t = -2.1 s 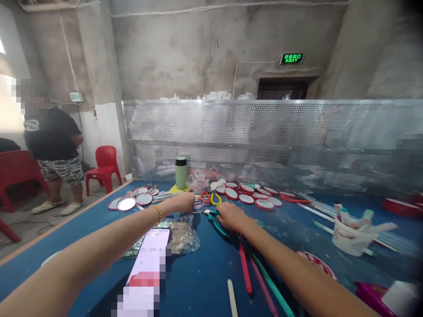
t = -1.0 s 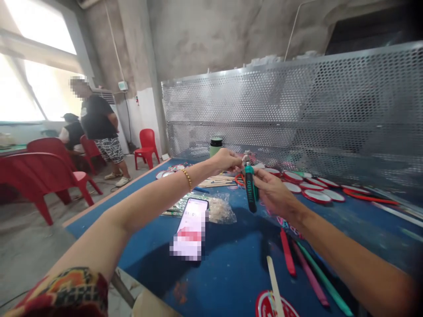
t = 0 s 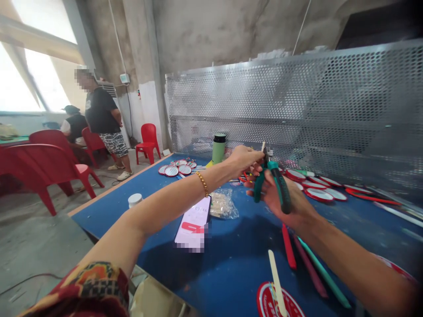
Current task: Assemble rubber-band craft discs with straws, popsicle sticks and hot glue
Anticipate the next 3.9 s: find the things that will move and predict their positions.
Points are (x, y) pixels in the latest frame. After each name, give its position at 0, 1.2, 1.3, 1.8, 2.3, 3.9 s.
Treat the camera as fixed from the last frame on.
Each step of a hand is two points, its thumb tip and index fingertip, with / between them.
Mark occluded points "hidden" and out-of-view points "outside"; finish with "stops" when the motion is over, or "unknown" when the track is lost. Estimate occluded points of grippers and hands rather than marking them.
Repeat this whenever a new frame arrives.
green-handled cutting pliers: (272, 176) (276, 203) (275, 203) (274, 204) (274, 205) (256, 212)
short thin wooden stick: (263, 148) (254, 171) (255, 175) (258, 182) (257, 184) hidden
left hand: (263, 158)/(262, 160) (250, 183)/(248, 181) (250, 185)/(248, 183) (248, 190)/(252, 187) (249, 191)/(253, 188) (234, 191)/(239, 191)
right hand: (261, 166)/(255, 168) (272, 209)/(262, 210) (272, 211)/(263, 212) (272, 212)/(264, 215) (271, 212)/(263, 216) (249, 212)/(249, 217)

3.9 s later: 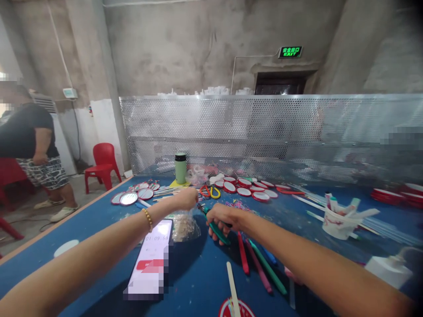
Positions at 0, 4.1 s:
left hand: (195, 207)/(198, 207) (224, 175)/(219, 187)

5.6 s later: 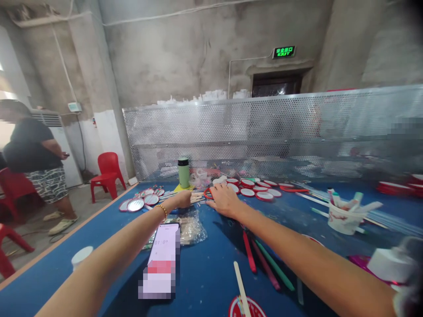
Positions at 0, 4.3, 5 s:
short thin wooden stick: hidden (218, 301) (227, 262)
pink hot glue gun: hidden (317, 265) (290, 273)
left hand: (192, 205)/(192, 205) (214, 307)/(218, 311) (218, 259)/(219, 269)
right hand: (208, 202)/(211, 193) (314, 268)/(298, 275) (285, 274)/(281, 295)

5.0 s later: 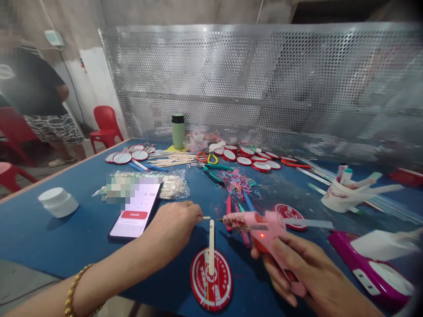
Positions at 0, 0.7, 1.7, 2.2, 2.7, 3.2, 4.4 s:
short thin wooden stick: (206, 218) (201, 221) (202, 223) (202, 223) (203, 222) (204, 220) (213, 224)
pink hot glue gun: (270, 238) (262, 231) (262, 233) (263, 235) (264, 237) (267, 235) (277, 235)
left hand: (196, 215)/(196, 223) (191, 218)/(191, 229) (191, 222)/(192, 229) (193, 221)/(192, 228) (193, 219)/(193, 228) (194, 217)/(195, 226) (210, 218)/(205, 231)
right hand: (264, 239)/(253, 254) (262, 235)/(251, 253) (259, 238)/(253, 254) (260, 241)/(253, 255) (262, 243)/(256, 258) (265, 236)/(255, 256) (281, 240)/(266, 260)

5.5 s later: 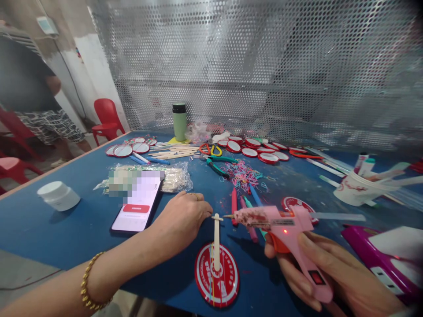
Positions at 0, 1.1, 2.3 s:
pink hot glue gun: (290, 232) (287, 228) (271, 200)
left hand: (211, 210)/(211, 219) (204, 201)/(208, 205) (173, 253)/(185, 252)
right hand: (294, 237)/(275, 257) (289, 233)/(272, 252) (271, 203)/(272, 225)

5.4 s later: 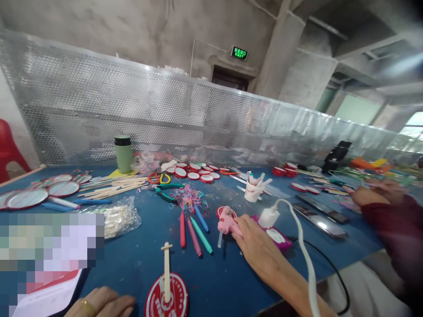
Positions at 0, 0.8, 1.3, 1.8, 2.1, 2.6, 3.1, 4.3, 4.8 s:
short thin wooden stick: (167, 247) (167, 247) (167, 247) (167, 247) (167, 247) (167, 247) (167, 228) (165, 218) (157, 221)
red disc with popsicle stick: (167, 298) (167, 298) (167, 298) (167, 298) (167, 298) (170, 298) (166, 286) (179, 262) (170, 270)
right hand: (237, 231)/(234, 231) (238, 236)/(234, 226) (232, 239)/(229, 224) (192, 273)/(185, 260) (190, 271)/(186, 258) (193, 271)/(189, 258) (195, 272)/(191, 261) (169, 281)/(188, 237) unknown

